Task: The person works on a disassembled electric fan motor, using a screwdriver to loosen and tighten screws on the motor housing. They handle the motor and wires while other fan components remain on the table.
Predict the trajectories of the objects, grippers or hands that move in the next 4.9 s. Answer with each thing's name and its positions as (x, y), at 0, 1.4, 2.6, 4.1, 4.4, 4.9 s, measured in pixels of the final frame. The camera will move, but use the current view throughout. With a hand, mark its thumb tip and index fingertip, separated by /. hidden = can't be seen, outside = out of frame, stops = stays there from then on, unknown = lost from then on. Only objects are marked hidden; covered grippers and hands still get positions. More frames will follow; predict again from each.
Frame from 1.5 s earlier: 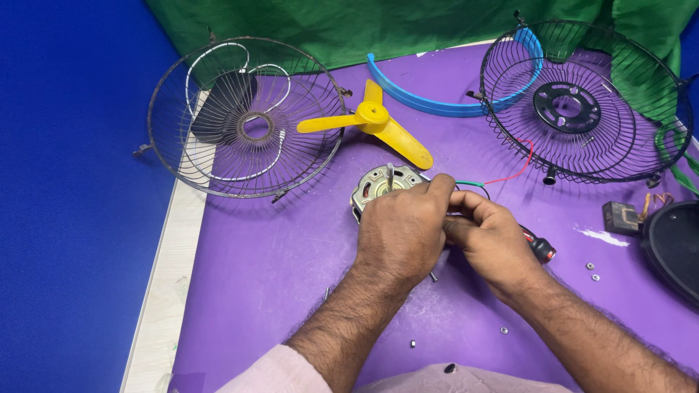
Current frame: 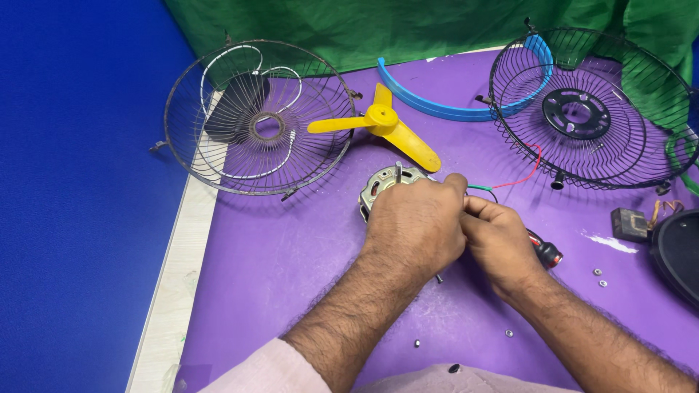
left hand: (448, 220)/(447, 198) (411, 207)/(418, 240) (408, 206)/(410, 216) (413, 208)/(414, 221) stops
right hand: (451, 215)/(438, 214) (443, 203)/(437, 209) (431, 211)/(431, 219) (445, 238)/(437, 245) (439, 236)/(430, 256) (459, 232)/(440, 233)

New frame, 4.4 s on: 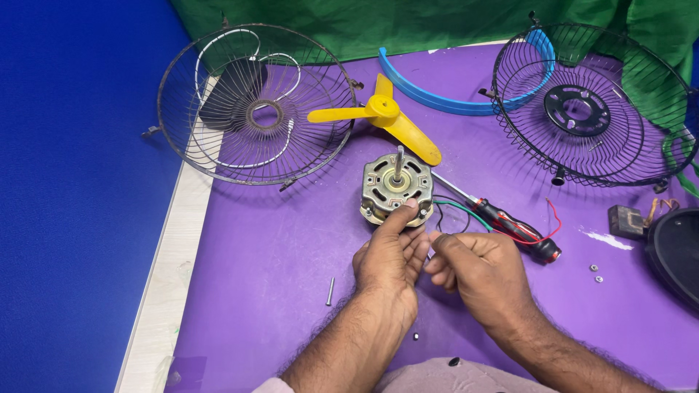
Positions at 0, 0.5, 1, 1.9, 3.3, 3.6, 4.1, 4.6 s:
right hand: (437, 234)/(427, 254) (457, 231)/(438, 231) (443, 242)/(438, 221) (436, 241)/(433, 272) (423, 227)/(433, 215) (428, 227)/(437, 217) (423, 219)/(436, 215) (428, 219)/(435, 208)

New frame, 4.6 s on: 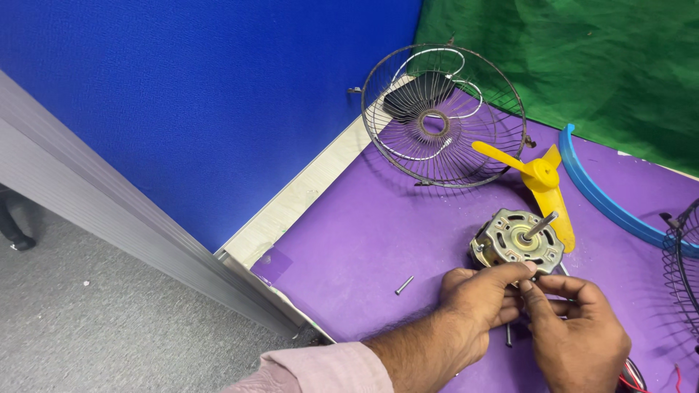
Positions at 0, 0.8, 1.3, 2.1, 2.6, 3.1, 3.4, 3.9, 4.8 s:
left hand: (529, 268)/(523, 273) (521, 268)/(512, 276) (521, 267)/(504, 276) (517, 263)/(514, 275) (521, 263)/(514, 273) (523, 261)/(509, 270) (524, 261)/(509, 271) (524, 262)/(512, 275) (521, 261)/(516, 273)
right hand: (530, 285)/(543, 281) (522, 292)/(533, 287) (523, 291)/(537, 290) (518, 290)/(536, 288) (518, 289)/(531, 290) (511, 295)/(537, 279) (513, 291)/(528, 279) (503, 295)/(530, 280) (504, 297)/(534, 280)

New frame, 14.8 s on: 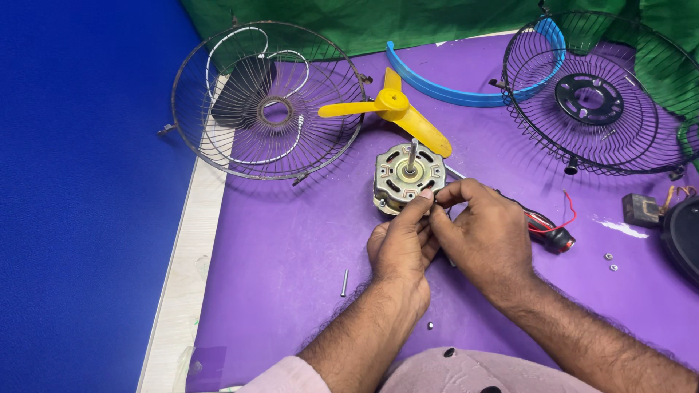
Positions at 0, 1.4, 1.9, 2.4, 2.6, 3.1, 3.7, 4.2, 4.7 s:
metal fan motor with wires: (410, 179) (407, 176) (412, 176) (395, 160) (390, 159) stops
screwdriver with black and red handle: (530, 219) (500, 197) (530, 171) (489, 205) (483, 203) (481, 202) (476, 202) stops
left hand: (424, 195)/(427, 203) (426, 200)/(383, 209) (448, 194)/(385, 146) (404, 132)/(383, 143) (398, 129)/(385, 146) (396, 130)/(375, 148) (395, 132)/(374, 147) (394, 131)/(371, 147) (395, 135)/(379, 150)
right hand: (434, 211)/(445, 203) (489, 210)/(497, 187) (522, 186)/(527, 161) (493, 228)/(488, 199) (480, 222)/(482, 197) (486, 222)/(480, 196) (483, 214)/(486, 189) (480, 209)/(479, 196) (479, 213)/(486, 188)

